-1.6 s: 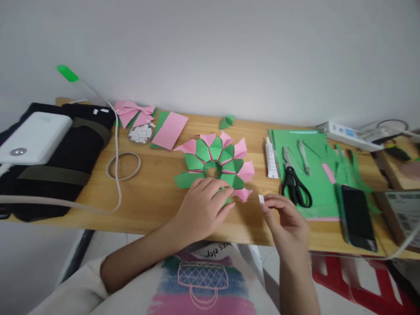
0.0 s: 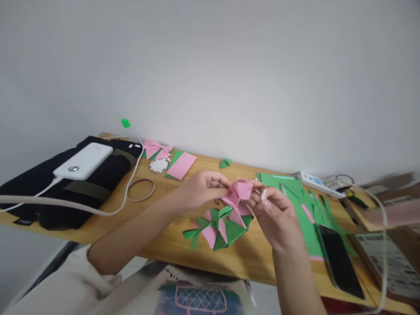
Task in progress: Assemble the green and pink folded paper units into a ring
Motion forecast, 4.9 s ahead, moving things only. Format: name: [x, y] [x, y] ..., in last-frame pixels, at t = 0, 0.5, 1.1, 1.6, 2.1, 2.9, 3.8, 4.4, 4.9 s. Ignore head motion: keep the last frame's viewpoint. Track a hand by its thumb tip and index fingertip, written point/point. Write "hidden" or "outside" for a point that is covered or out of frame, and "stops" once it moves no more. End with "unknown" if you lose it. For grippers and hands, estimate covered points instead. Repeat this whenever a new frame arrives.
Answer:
green and pink origami ring: [223, 217] [218, 213] [219, 216] [219, 197] [230, 178] [230, 172] [231, 185] stops
small white double-sided tape piece: [264, 194] [277, 197] [243, 182] [243, 169] [260, 165] [253, 162] [247, 163] stops
left hand: [229, 195]/[233, 192] [228, 180]/[227, 178] [225, 189]/[227, 186] [224, 185]/[224, 179] [236, 192]/[235, 180] [229, 184]/[234, 183] [227, 186]/[233, 191] [228, 191]/[233, 196] [227, 185]/[233, 188]
right hand: [261, 202]/[262, 203] [272, 204]/[274, 207] [248, 189]/[247, 189] [243, 174]/[245, 173] [257, 169]/[260, 168] [250, 167]/[253, 166] [246, 168]/[248, 168] stops

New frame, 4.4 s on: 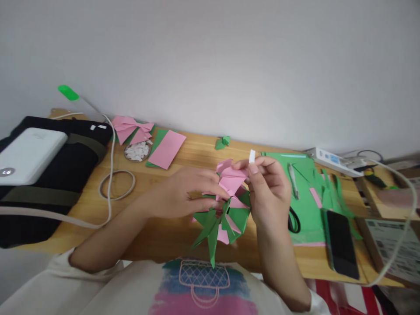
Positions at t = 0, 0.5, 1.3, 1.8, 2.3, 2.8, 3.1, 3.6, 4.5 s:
green and pink origami ring: [224, 208] [224, 207] [226, 207] [226, 208] [228, 207] [230, 208] [231, 209] [229, 208] [230, 200]
small white double-sided tape piece: [252, 157] [253, 157] [257, 158] [259, 159] [260, 159] [260, 160] [262, 161] [268, 160] [280, 166]
left hand: [221, 199]/[228, 205] [220, 189]/[229, 194] [226, 195]/[234, 199] [232, 192]/[233, 199] [227, 191]/[235, 197] [220, 202]/[238, 202] [231, 202]/[238, 206] [233, 190]/[241, 200] [237, 182]/[241, 190]
right hand: [249, 164]/[252, 166] [251, 165]/[253, 166] [253, 167]/[256, 167] [255, 168]/[258, 168] [256, 169]/[259, 167] [255, 170]/[260, 168] [257, 170]/[261, 169] [263, 169]/[266, 169] [274, 172]/[275, 174]

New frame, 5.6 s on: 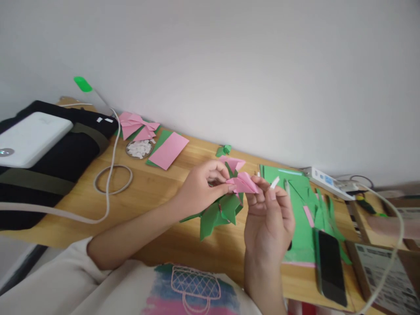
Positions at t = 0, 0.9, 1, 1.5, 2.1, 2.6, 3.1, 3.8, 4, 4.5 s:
green and pink origami ring: [223, 199] [213, 246] [205, 240] [205, 237] [207, 238] [213, 237] [223, 232] [225, 228] stops
small white double-sided tape piece: [275, 182] [256, 172] [247, 171] [232, 180] [240, 185] [247, 208] [242, 214] [235, 212] stops
left hand: [235, 188]/[227, 182] [241, 210]/[242, 213] [235, 207]/[237, 211] [222, 208]/[227, 208] [230, 221]/[231, 213] [232, 215]/[233, 208] [232, 216]/[233, 210] [234, 219]/[237, 210] [234, 219]/[237, 210] [233, 210]/[235, 207]
right hand: [270, 188]/[271, 191] [242, 217]/[254, 180] [235, 215]/[245, 180] [227, 214]/[232, 185] [231, 221]/[238, 190] [248, 226]/[247, 216] [244, 229]/[243, 222] [242, 224]/[240, 221] [242, 223]/[241, 221] [240, 220]/[241, 221]

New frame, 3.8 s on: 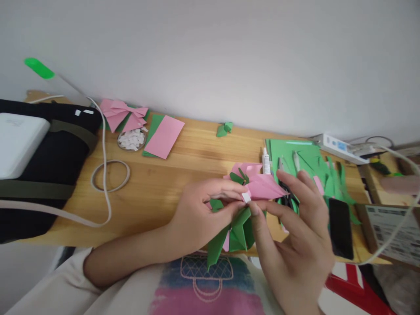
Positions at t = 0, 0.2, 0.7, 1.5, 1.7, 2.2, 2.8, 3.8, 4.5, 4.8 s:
green and pink origami ring: [237, 215] [237, 215] [237, 215] [240, 209] [241, 211] [231, 204] [208, 262] [223, 219] [227, 220] [227, 217]
small white double-sided tape piece: [247, 197] [247, 196] [246, 195] [247, 192] [247, 198] [246, 214] [244, 236] [239, 199] stops
left hand: [245, 204]/[249, 195] [246, 204]/[249, 195] [244, 195]/[246, 192] [244, 190]/[251, 192] [253, 195]/[264, 187] [257, 188]/[255, 162] [218, 225]/[211, 238] [222, 187]/[236, 181] [239, 193]/[243, 199] [236, 192]/[241, 198]
right hand: [256, 209]/[254, 207] [255, 208]/[255, 207] [253, 205]/[254, 207] [269, 204]/[279, 193] [260, 199]/[260, 195] [251, 186]/[258, 200] [245, 247]/[248, 249] [245, 199]/[246, 212] [247, 198]/[247, 211] [249, 195]/[250, 209]

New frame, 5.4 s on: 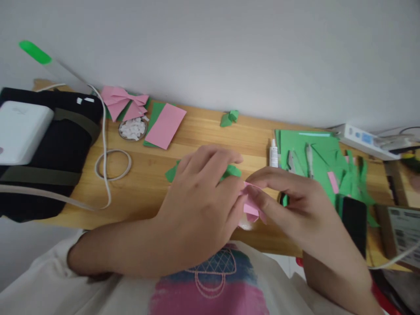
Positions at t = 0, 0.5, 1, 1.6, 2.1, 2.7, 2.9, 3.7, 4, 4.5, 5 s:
green and pink origami ring: [226, 201] [240, 191] [242, 183] [241, 182] [240, 181] [239, 180] [239, 178] stops
small white double-sided tape piece: [248, 189] [257, 185] hidden hidden hidden hidden hidden hidden hidden hidden hidden
left hand: [243, 190]/[238, 194] [249, 193]/[260, 187] [257, 187]/[264, 189] [251, 181]/[266, 191] [252, 180]/[268, 186] [243, 181]/[267, 189] [240, 186]/[264, 188] [242, 184]/[266, 189] [245, 187]/[262, 185] [246, 186]/[260, 184] [247, 177]/[260, 182]
right hand: [248, 188]/[246, 203] [260, 199]/[253, 207] [263, 200]/[252, 203] [262, 202]/[252, 201] [259, 200]/[251, 195] [260, 198]/[252, 196] [262, 197]/[252, 195] [260, 197]/[251, 194] [262, 198]/[252, 195] [260, 197]/[250, 193] [257, 193]/[246, 191]

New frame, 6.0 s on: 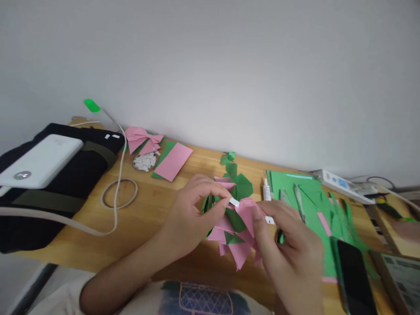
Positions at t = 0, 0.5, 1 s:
small white double-sided tape piece: [234, 202] [205, 181] hidden
left hand: [224, 199]/[231, 204] [194, 176]/[196, 178] [135, 153]/[141, 154]
right hand: [253, 213]/[250, 223] [262, 216]/[257, 216] [254, 213]/[247, 215]

